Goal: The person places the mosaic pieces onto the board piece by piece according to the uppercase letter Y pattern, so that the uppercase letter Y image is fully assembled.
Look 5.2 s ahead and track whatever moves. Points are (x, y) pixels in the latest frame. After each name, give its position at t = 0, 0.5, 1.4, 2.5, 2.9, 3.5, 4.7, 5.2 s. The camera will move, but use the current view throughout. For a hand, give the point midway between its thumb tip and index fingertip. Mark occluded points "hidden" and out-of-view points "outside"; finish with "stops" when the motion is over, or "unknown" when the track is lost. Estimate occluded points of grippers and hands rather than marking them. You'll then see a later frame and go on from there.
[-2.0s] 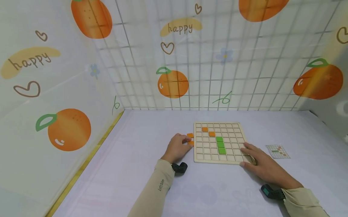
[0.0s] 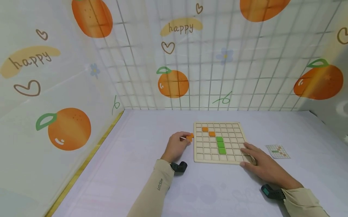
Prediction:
orange square mosaic tile: (189, 138) (192, 138) (208, 133) (220, 132) (222, 131) (225, 131) stops
left hand: (189, 138) (193, 138) (208, 133) (219, 132) (221, 130) (225, 131) stops

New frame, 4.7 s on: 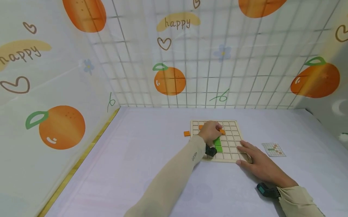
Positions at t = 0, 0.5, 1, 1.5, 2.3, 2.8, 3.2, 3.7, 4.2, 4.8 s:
left hand: (220, 131) (220, 131) (219, 130) (211, 124) (187, 123) (183, 126) (182, 131) stops

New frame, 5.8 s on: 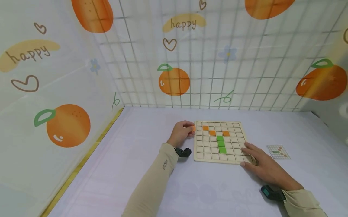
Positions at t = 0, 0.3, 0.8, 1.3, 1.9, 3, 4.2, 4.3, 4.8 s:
orange square mosaic tile: (193, 128) (195, 127) (204, 124) (212, 126) (220, 127) (229, 127) stops
left hand: (192, 127) (195, 125) (204, 123) (213, 126) (220, 127) (229, 127) stops

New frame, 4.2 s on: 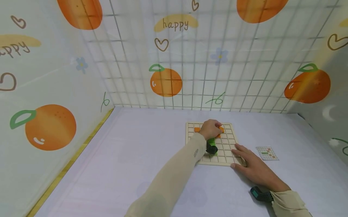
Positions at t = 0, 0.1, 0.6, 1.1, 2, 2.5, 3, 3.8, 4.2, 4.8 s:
left hand: (220, 128) (220, 128) (220, 129) (220, 129) (220, 129) (220, 129) (220, 128) (212, 124) (205, 127) (200, 133)

